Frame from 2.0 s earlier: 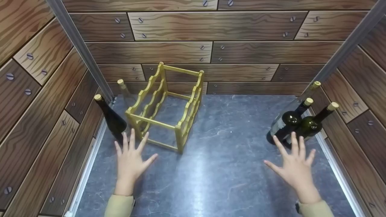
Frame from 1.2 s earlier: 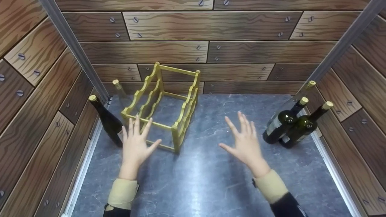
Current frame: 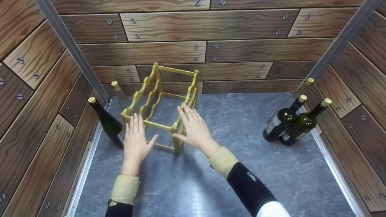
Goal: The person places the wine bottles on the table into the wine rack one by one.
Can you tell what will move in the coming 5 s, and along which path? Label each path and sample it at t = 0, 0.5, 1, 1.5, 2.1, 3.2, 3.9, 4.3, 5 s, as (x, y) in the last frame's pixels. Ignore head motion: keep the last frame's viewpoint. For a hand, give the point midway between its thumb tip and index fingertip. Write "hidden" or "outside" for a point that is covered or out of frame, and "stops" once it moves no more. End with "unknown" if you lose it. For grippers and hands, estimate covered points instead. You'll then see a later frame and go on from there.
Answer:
yellow wooden wine rack: (162, 107) (162, 107) (162, 107) (164, 108) (171, 110) (178, 113) (187, 115) (192, 117) (200, 119)
right hand: (182, 124) (182, 125) (182, 127) (185, 128) (198, 127) (210, 127) (225, 129) (235, 128) (247, 124)

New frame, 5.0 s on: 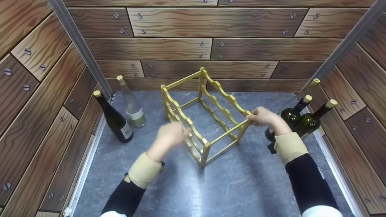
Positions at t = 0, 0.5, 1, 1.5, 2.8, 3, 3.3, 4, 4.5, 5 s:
yellow wooden wine rack: (204, 116) (204, 116) (204, 116) (204, 116) (209, 119) (210, 119) (211, 119) (210, 114) (210, 111) (210, 111)
left hand: (192, 131) (169, 96) (173, 94) (171, 95) (168, 111) (169, 112) (169, 112) (171, 111) (171, 114) (173, 114)
right hand: (250, 123) (251, 123) (251, 123) (251, 123) (259, 106) (260, 112) (257, 121) (253, 114) (251, 102) (252, 112)

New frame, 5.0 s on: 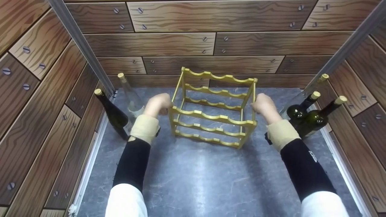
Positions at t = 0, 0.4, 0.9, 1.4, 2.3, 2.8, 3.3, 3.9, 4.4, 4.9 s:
left hand: (176, 112) (178, 112) (182, 113) (183, 114) (186, 111) stops
right hand: (257, 109) (256, 108) (257, 105) (257, 117) (258, 110) (258, 108) (258, 108) (259, 108) (277, 93) (325, 72)

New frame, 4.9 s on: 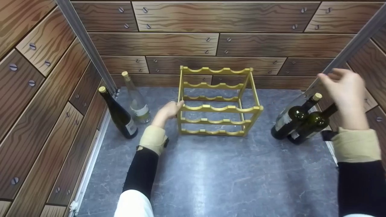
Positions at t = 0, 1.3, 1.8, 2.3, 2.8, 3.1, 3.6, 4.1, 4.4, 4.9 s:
olive-green wine bottle with yellow-blue label: (314, 123) (314, 123) (314, 123) (314, 122) (314, 122) (314, 124) (311, 130) (311, 130) (311, 130) (334, 122)
right hand: (327, 74) (324, 121) unknown

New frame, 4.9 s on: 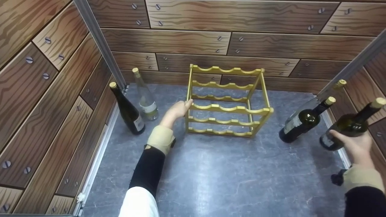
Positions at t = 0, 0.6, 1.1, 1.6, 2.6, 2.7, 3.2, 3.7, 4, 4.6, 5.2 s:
olive-green wine bottle with yellow-blue label: (348, 128) (362, 111) (362, 99) (336, 90) (297, 100) (295, 101) (286, 105) (285, 106) (280, 105) (267, 107) (259, 110)
left hand: (197, 109) (196, 109) (196, 109) (197, 107) (196, 106) (196, 107) (196, 109) (196, 102) (218, 103) (242, 129) (248, 143)
right hand: (343, 128) (358, 114) (356, 100) (331, 90) (299, 99) (297, 100) (291, 103) (289, 105) (282, 102) (269, 104) (261, 106)

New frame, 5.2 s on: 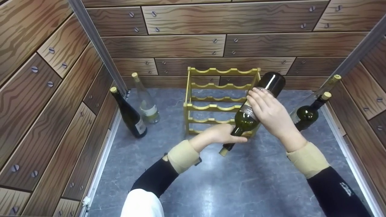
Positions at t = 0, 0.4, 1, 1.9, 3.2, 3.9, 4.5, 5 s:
olive-green wine bottle with yellow-blue label: (255, 108) (252, 111) (249, 113) (246, 106) (241, 96) (227, 88) (214, 79) (204, 79)
left hand: (246, 141) (245, 149) (243, 150) (239, 141) (234, 131) (224, 123) (216, 116) (212, 114)
right hand: (257, 103) (252, 107) (249, 110) (249, 105) (258, 91) (267, 95) (266, 109) (264, 113)

